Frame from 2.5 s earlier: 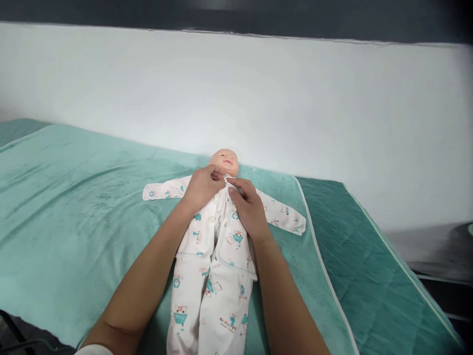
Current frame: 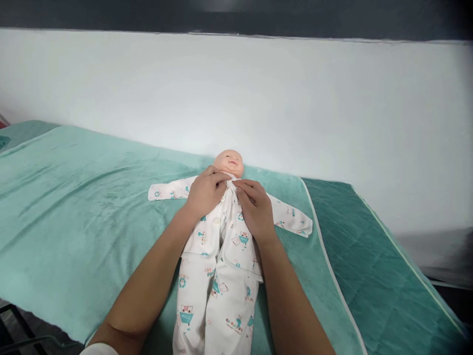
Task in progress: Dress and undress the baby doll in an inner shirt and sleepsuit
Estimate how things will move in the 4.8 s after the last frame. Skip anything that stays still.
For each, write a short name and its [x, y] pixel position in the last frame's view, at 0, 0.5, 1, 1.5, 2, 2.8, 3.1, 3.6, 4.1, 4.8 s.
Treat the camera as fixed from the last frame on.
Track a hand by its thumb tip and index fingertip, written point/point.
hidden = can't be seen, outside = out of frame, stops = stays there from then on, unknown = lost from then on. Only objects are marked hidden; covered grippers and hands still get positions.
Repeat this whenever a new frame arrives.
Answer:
left hand: [223, 181]/[232, 180] [224, 181]/[232, 180] [218, 185]/[231, 187] [220, 205]/[221, 205] [219, 201]/[220, 203] [224, 201]/[222, 203] [225, 202]/[225, 204] [227, 206]/[224, 207] [227, 207]/[223, 203] [223, 206]/[221, 201]
right hand: [240, 189]/[231, 184] [240, 190]/[231, 183] [241, 191]/[237, 188] [232, 211]/[235, 214] [231, 208]/[236, 211] [232, 205]/[230, 203] [229, 208]/[229, 203] [220, 214]/[228, 205] [222, 215]/[226, 204] [217, 216]/[227, 198]

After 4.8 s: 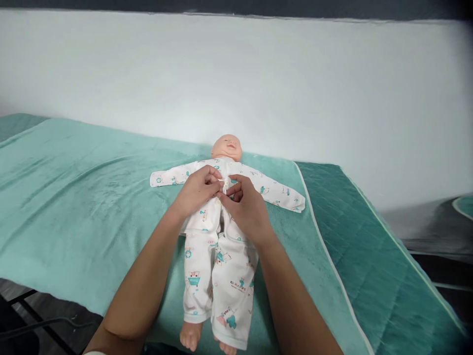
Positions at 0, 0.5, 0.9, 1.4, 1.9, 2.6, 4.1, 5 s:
left hand: [224, 184]/[222, 180] [223, 203]/[220, 200] [222, 202]/[217, 203] [235, 197]/[228, 197] [233, 197]/[226, 199] [234, 201]/[226, 201] [226, 198]/[223, 198] [221, 199]/[223, 199]
right hand: [219, 194]/[227, 178] [231, 207]/[235, 212] [230, 204]/[240, 217] [234, 192]/[237, 201] [230, 190]/[234, 204] [234, 186]/[236, 201] [223, 201]/[226, 197] [225, 202]/[227, 197]

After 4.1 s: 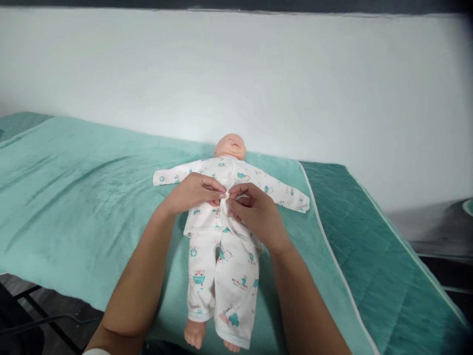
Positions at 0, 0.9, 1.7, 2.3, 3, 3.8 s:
left hand: [230, 197]/[228, 197] [226, 198]/[227, 198] [223, 203]/[227, 201] [219, 205]/[227, 202] [222, 204]/[224, 207] [222, 181]/[220, 182]
right hand: [227, 200]/[231, 196] [229, 202]/[231, 197] [229, 201]/[232, 197] [229, 199]/[232, 196] [229, 199]/[230, 195] [249, 187]/[248, 187]

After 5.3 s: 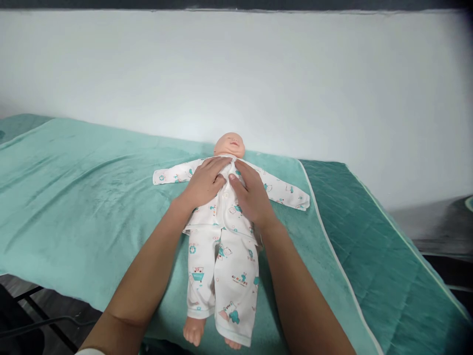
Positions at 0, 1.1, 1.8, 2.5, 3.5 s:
white printed baby pants: [221, 278] [221, 278] [217, 275] [214, 279] [215, 268]
left hand: [220, 176]/[234, 160] [182, 271]/[192, 252] [187, 316]/[186, 316] [181, 342]/[190, 323] [187, 335]/[189, 324]
right hand: [231, 176]/[231, 162] [249, 286]/[248, 256] [215, 318]/[206, 317] [231, 347]/[232, 345] [203, 333]/[197, 326]

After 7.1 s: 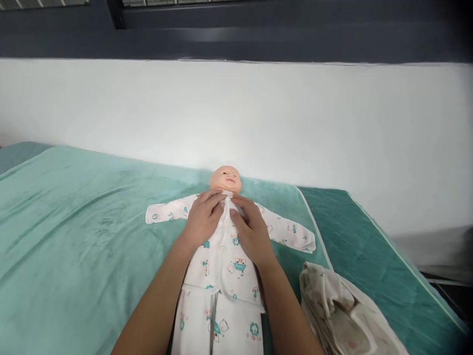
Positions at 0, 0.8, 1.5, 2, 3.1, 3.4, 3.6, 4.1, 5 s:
right hand: [234, 211]/[230, 201] [234, 211]/[225, 204] [236, 212]/[232, 198] [235, 211]/[229, 200] [230, 215]/[221, 203] [232, 212]/[224, 204] [234, 213]/[229, 204] stops

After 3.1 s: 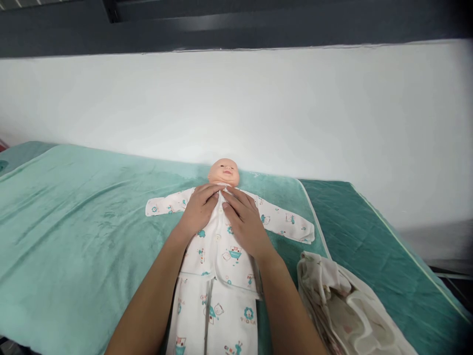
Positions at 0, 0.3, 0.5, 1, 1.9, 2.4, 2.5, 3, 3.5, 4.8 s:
left hand: [216, 194]/[229, 189] [216, 194]/[230, 189] [216, 194]/[230, 191] [217, 193]/[225, 189] [221, 194]/[223, 193] [217, 193]/[219, 194] stops
right hand: [226, 205]/[217, 194] [228, 203]/[220, 195] [229, 203]/[225, 195] [230, 203]/[226, 191] [229, 200]/[223, 192] [223, 193]/[219, 191] stops

